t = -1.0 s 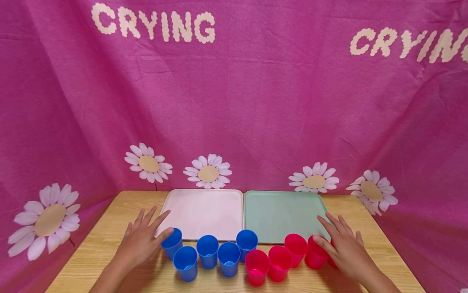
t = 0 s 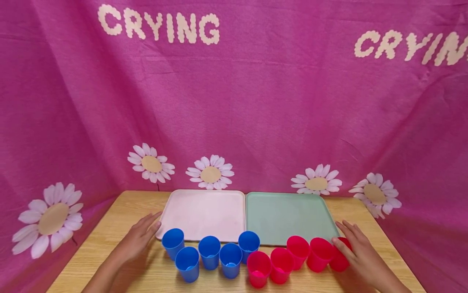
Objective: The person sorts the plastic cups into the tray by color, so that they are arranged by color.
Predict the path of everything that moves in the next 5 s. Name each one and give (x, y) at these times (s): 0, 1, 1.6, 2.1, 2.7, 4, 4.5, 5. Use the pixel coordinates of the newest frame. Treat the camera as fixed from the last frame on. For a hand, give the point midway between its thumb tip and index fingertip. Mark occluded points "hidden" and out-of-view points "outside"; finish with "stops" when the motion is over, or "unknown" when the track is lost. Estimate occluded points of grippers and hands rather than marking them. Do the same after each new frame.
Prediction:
red plastic cup: (340, 255) (340, 255) (342, 253) (343, 250) (340, 237) (307, 214) (291, 209) (276, 205)
left hand: (167, 214) (167, 219) stops
right hand: (332, 228) (341, 231) (339, 242) (339, 238) (338, 225) (308, 203) (290, 198) (276, 194)

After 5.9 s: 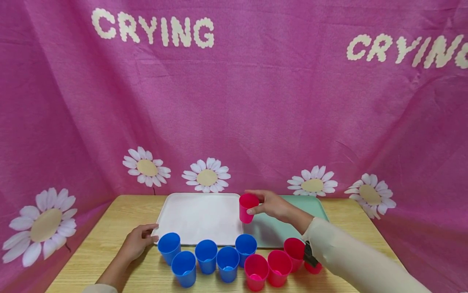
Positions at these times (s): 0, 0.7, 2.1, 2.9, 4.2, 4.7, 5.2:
red plastic cup: (248, 208) (227, 206) (195, 210) (194, 215) stops
right hand: (249, 199) (228, 197) (197, 201) (196, 205) (204, 202) (216, 199) (231, 196)

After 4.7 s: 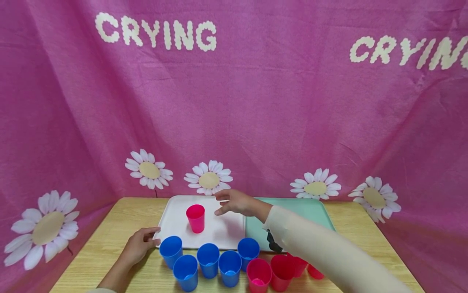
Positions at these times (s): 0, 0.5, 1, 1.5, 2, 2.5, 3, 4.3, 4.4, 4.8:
red plastic cup: (315, 272) (315, 272) (315, 272) (315, 272) (315, 272) (315, 272) (315, 272) (319, 261) stops
right hand: (218, 202) (234, 198) (252, 199) (270, 203) (288, 209) (305, 221) (314, 230) (318, 247) stops

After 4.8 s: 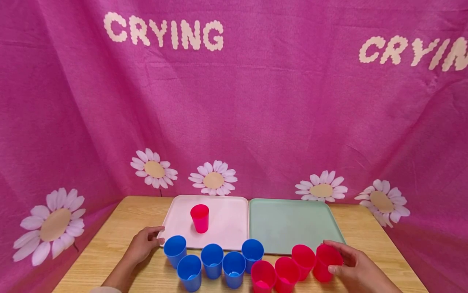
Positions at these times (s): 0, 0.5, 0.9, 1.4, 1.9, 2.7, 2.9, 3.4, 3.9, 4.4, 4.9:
red plastic cup: (326, 263) (325, 248) (317, 237) (304, 224) (290, 215) (270, 203) (265, 202) (250, 200) (239, 200) (229, 201) (221, 202)
right hand: (325, 248) (322, 234) (316, 223) (304, 212) (290, 203) (270, 192) (266, 190) (251, 190) (239, 189) (230, 190) (221, 192)

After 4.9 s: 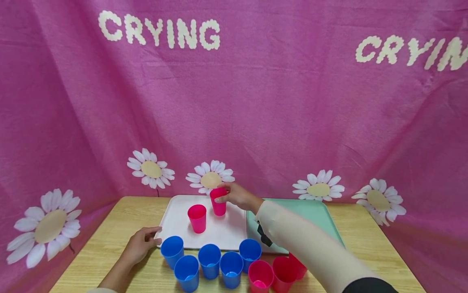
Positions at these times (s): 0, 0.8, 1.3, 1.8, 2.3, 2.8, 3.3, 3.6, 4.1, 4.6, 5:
right hand: (219, 191) (217, 198) (219, 195) (225, 191) (235, 188) (249, 185) (263, 187) (273, 188) (285, 196) (296, 205) (301, 217)

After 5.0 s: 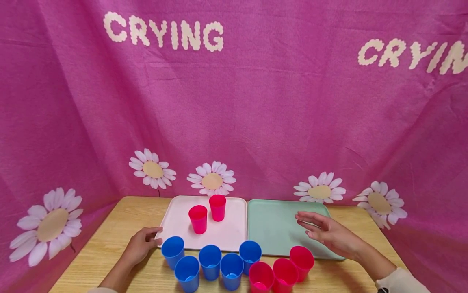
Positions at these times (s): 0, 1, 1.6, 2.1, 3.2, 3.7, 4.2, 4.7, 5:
red plastic cup: (301, 262) (301, 262) (301, 262) (301, 258) (292, 237) (282, 227) (271, 216) (261, 208) (256, 204)
right hand: (302, 219) (302, 248) (300, 249) (301, 245) (293, 224) (283, 215) (272, 205) (263, 198) (258, 194)

